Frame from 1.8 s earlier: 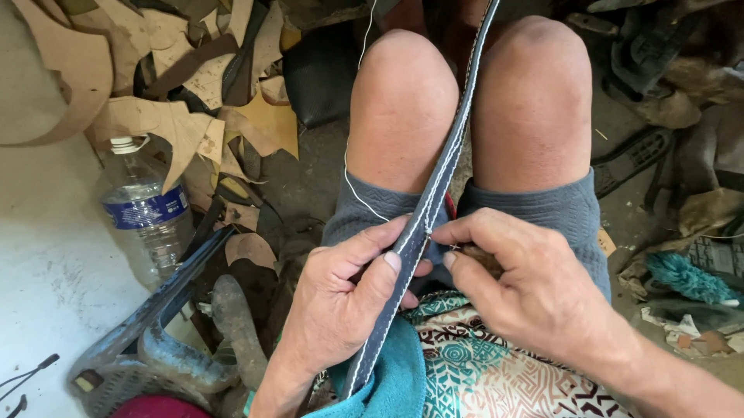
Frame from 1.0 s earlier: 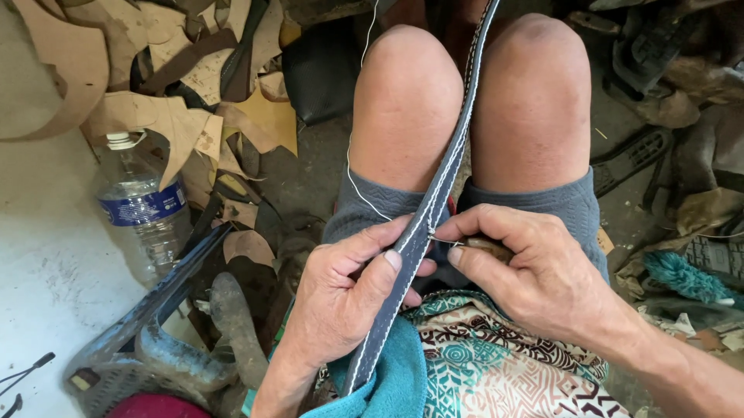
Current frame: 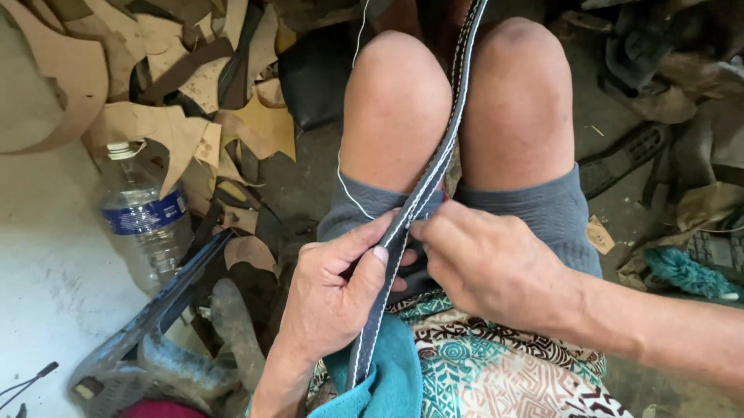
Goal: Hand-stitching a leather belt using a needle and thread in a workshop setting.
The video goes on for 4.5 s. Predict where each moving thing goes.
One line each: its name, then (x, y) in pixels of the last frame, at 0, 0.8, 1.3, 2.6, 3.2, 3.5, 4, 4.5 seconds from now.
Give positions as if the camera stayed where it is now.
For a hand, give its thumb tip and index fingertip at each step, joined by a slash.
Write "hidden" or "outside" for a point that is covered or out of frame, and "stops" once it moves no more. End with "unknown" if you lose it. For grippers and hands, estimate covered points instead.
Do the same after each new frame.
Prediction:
black leather belt with white stitching: (412, 209) (414, 207) (416, 205) (469, 222) (473, 213) (473, 215) (470, 218) (467, 219)
wooden-handled stitching awl: (448, 242) (448, 232) (448, 226) (519, 263) (520, 258) (510, 257) (501, 260) hidden
white thread: (344, 188) (344, 183) (343, 184) (254, 177) (324, 196) (324, 197) (326, 198) (336, 196)
left hand: (385, 249)/(402, 214) (386, 250)/(404, 215) (388, 250)/(403, 214) (268, 217)/(253, 194) (412, 251)/(421, 240) (410, 259)/(420, 248) (377, 301)/(389, 299) (426, 265)/(449, 241)
right hand: (432, 251)/(420, 231) (435, 243)/(422, 241) (429, 242)/(422, 239) (484, 265)/(495, 239) (490, 271)/(494, 239) (486, 266)/(482, 251) (482, 261)/(482, 255) (478, 256)/(486, 258)

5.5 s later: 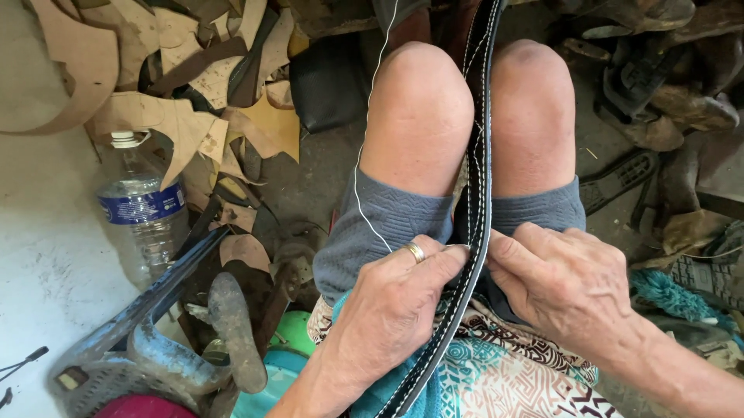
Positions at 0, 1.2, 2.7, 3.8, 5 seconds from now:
black leather belt with white stitching: (479, 223) (453, 211) (459, 209) (472, 219) (467, 211)
wooden-handled stitching awl: hidden (479, 257) (491, 256) (521, 265) (506, 238)
left hand: (427, 273)/(467, 252) (422, 241)/(434, 234) (430, 240)/(437, 230) (427, 255)/(433, 236) (411, 251)/(448, 218)
right hand: (488, 258)/(486, 232) (470, 247)/(454, 238) (465, 255)/(461, 241) (488, 272)/(483, 252) (476, 250)/(473, 249)

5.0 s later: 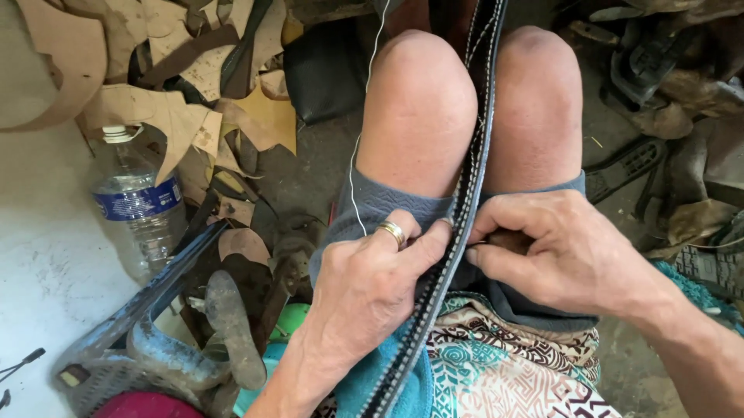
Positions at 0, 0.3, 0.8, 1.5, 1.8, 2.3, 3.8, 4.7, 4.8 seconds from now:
black leather belt with white stitching: (465, 212) (466, 209) (463, 209) (463, 215) (460, 213) (458, 213) (451, 212) (478, 211) (480, 211)
wooden-handled stitching awl: (507, 240) (507, 237) (513, 236) (512, 241) (509, 241) (515, 245) (481, 239) (508, 250) hidden
white thread: (352, 186) (351, 183) (336, 201) (368, 177) (370, 180) (367, 178) (364, 179) (340, 169) (342, 166)
left hand: (407, 255)/(445, 220) (393, 251)/(443, 221) (285, 171)/(311, 135) (442, 278)/(453, 219) (436, 272)/(453, 220) (433, 265)/(451, 220) (428, 257)/(447, 216) (398, 207)/(410, 212) (416, 229)/(411, 235)
right hand: (475, 253)/(472, 252) (477, 249)/(472, 248) (477, 254)/(468, 249) (479, 256)/(470, 245) (473, 252)/(467, 233) (482, 248)/(471, 236) (448, 241)/(459, 240) (487, 253)/(487, 237) (491, 250)/(494, 248)

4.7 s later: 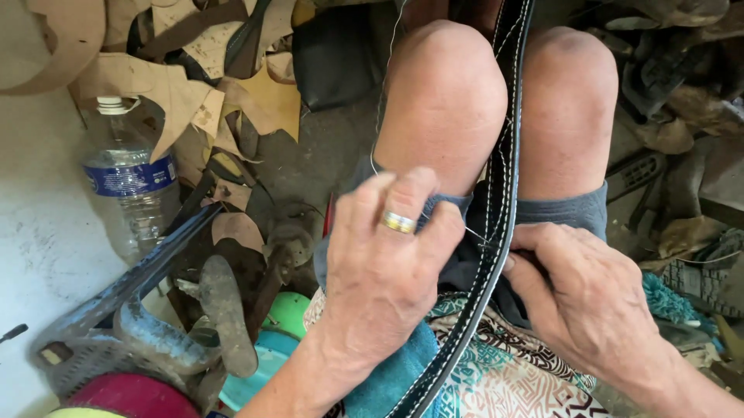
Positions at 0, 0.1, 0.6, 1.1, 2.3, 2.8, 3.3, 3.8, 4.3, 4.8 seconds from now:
black leather belt with white stitching: (500, 216) (502, 216) (499, 217) (498, 218) (502, 220) (501, 220) (500, 220) (499, 220) (484, 220) (468, 218)
wooden-handled stitching awl: (529, 258) hidden hidden hidden (556, 267) (565, 277) (569, 281) (558, 263) (536, 261) (518, 338)
white thread: (373, 163) (375, 160) (371, 176) (374, 182) stops
left hand: (431, 207)/(441, 213) (448, 231)/(443, 237) (467, 273)/(482, 263) (447, 270)/(473, 241) (468, 259)/(485, 243) (464, 261)/(484, 241) (464, 260)/(481, 239) (464, 260)/(481, 238) (467, 286)/(470, 259) (434, 246)/(449, 270)
right hand: (506, 259)/(507, 243) (510, 256)/(513, 255) (511, 254)/(519, 264) (504, 255)/(518, 266) (537, 258)/(534, 222) (538, 264)/(549, 224) (538, 275)/(555, 232) (525, 252)/(517, 227) (507, 243)/(518, 208) (472, 363)/(503, 337)

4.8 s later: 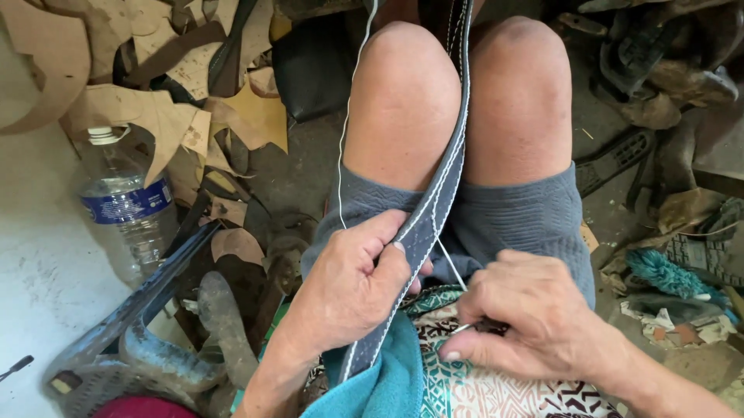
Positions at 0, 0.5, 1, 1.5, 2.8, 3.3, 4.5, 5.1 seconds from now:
wooden-handled stitching awl: (486, 326) (466, 340) (448, 352) (431, 363) (483, 267) (481, 268) (481, 267) (463, 251)
left hand: (400, 244)/(418, 266) (398, 253)/(423, 268) (430, 254)/(413, 251) (431, 240)/(405, 255) (403, 269)/(417, 234) stops
right hand: (442, 354)/(473, 327) (435, 334)/(465, 348) (411, 344)/(434, 338) (418, 362)/(449, 347) (447, 266)/(444, 244) (447, 266)/(442, 249) (446, 265)/(438, 249) (433, 253)/(430, 253)

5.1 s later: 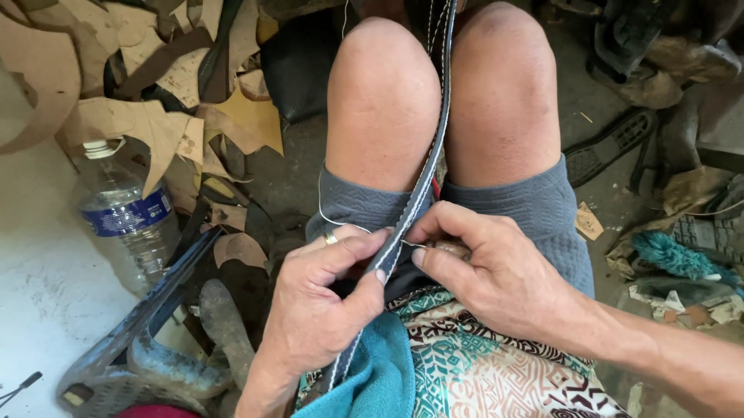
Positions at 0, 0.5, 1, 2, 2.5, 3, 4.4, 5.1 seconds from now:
black leather belt with white stitching: (407, 217) (403, 215) (441, 217) (449, 220) (442, 229) (443, 228) (425, 224) (427, 240)
wooden-handled stitching awl: (449, 250) (435, 238) (484, 266) (486, 267) hidden hidden (479, 265) (481, 307)
white thread: (320, 197) (317, 196) (311, 184) (324, 194) (325, 197) (327, 195) (332, 200) (330, 208)
left hand: (382, 269)/(395, 238) (380, 267)/(391, 234) (391, 250)/(396, 219) (412, 283)/(428, 262) (391, 304)/(421, 284) (406, 290)/(429, 258) (395, 277)/(396, 244) (358, 355)/(383, 333)
right hand: (418, 253)/(416, 253) (409, 248)/(415, 245) (449, 269)/(446, 260) (462, 271)/(455, 257) (452, 268)/(455, 269) (462, 263)/(459, 243) (455, 267)/(448, 237) (444, 311)/(435, 297)

